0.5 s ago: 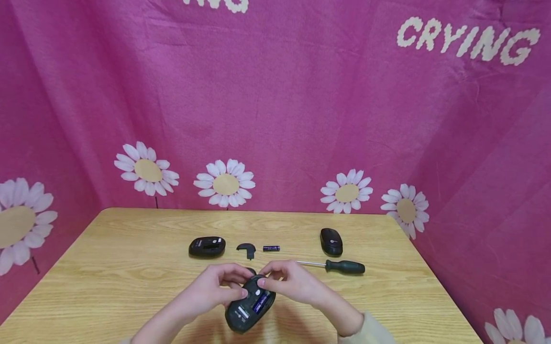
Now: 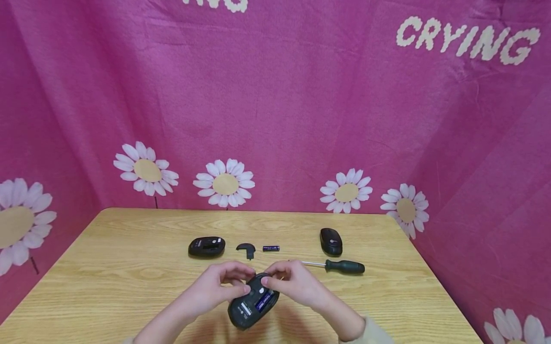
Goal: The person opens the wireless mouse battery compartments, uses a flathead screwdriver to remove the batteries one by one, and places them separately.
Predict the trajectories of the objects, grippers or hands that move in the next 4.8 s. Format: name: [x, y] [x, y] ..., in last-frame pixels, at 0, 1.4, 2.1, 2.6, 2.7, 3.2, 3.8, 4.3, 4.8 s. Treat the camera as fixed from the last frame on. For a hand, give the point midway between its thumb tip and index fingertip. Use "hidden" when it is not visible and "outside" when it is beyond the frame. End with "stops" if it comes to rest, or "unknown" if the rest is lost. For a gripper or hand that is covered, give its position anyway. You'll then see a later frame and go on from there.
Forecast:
black wireless mouse: [253, 301] [265, 273] [264, 275] [260, 278] [259, 278] [252, 281] [247, 282] stops
blue AA battery: [264, 301] [275, 277] [273, 280] [268, 282] [267, 283] [261, 285] [256, 286] stops
left hand: [257, 274] [267, 269] [269, 271] [264, 273] [263, 274] [258, 275] stops
right hand: [265, 275] [281, 258] [281, 259] [297, 249] [300, 247] [314, 242] [322, 247] [326, 254] [331, 261]

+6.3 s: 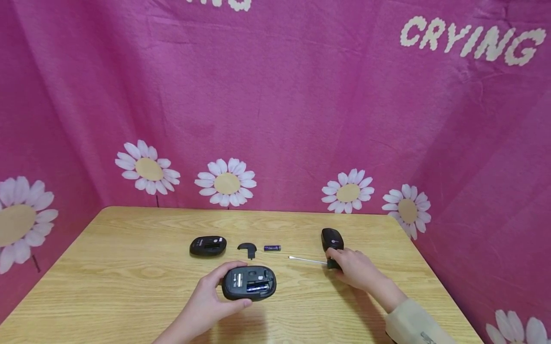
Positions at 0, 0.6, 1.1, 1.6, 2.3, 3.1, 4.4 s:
black wireless mouse: [250, 283] [248, 283] [245, 281] [242, 277] [239, 274] [239, 275] [241, 281]
green-handled flathead screwdriver: [331, 263] [330, 252] [328, 246] [325, 247] [319, 259] [316, 265] [312, 271]
blue AA battery: [258, 288] [256, 287] [253, 285] [251, 281] [248, 278] [247, 279] [252, 286]
left hand: [256, 275] [254, 275] [252, 274] [249, 271] [245, 269] [244, 269] [249, 277]
right hand: [332, 261] [334, 249] [331, 242] [327, 242] [321, 252] [313, 261] [311, 259]

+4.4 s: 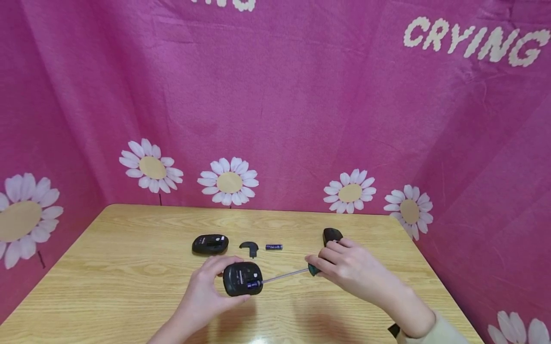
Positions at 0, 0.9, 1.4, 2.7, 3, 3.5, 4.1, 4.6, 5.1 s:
green-handled flathead screwdriver: [314, 269] [313, 269] [312, 270] [319, 270] [318, 272] [310, 276] [304, 278] [305, 277] [310, 271]
blue AA battery: [254, 284] [255, 283] [255, 282] [253, 287] [252, 286] [248, 279] [250, 274] stops
left hand: [251, 275] [253, 274] [253, 275] [250, 274] [248, 274] [244, 270] [245, 267] stops
right hand: [313, 258] [314, 259] [313, 258] [316, 265] [315, 269] [310, 272] [304, 275] [304, 273] [311, 267]

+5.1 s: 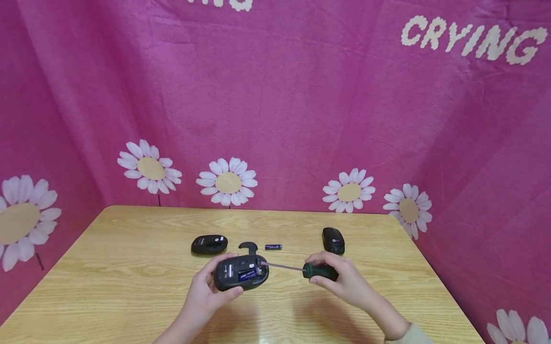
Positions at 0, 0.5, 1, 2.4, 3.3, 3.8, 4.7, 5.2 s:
green-handled flathead screwdriver: [309, 270] [319, 259] [322, 257] [329, 260] [330, 261] stops
right hand: [310, 266] [320, 257] [323, 254] [330, 258] [332, 258] [329, 252] [315, 238] [298, 247]

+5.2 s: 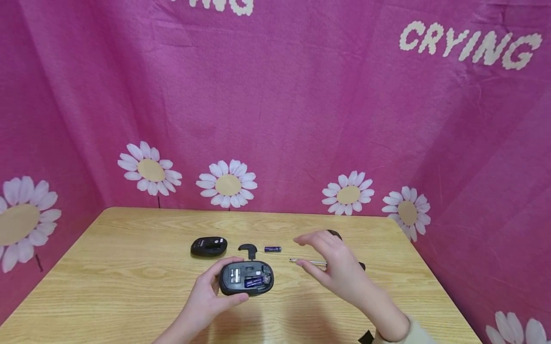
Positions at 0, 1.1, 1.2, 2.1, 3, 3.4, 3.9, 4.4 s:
black wireless mouse: [246, 278] [250, 281] [250, 281] [247, 277] [218, 264] [212, 265] [211, 270] [210, 272]
blue AA battery: [255, 282] [260, 285] [260, 285] [268, 272] [279, 261] [278, 265] [279, 274] [280, 277]
left hand: [251, 272] [255, 272] [255, 273] [252, 270] [225, 260] [219, 260] [219, 265] [217, 269]
right hand: [298, 248] [271, 278] [271, 279] [282, 266] [290, 257] [289, 260] [289, 267] [290, 270]

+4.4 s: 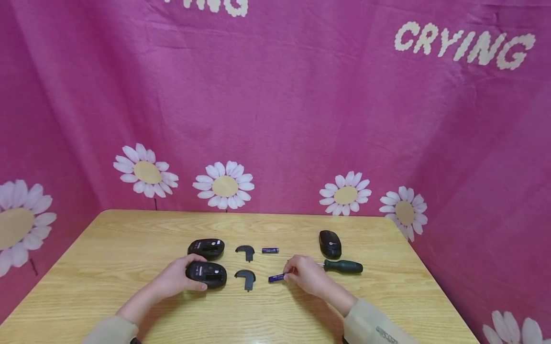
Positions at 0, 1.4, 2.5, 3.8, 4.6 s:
left hand: [214, 271] [205, 267] [227, 251] [288, 220] [315, 227]
right hand: [288, 271] [285, 273] [307, 245] [336, 217] [338, 223]

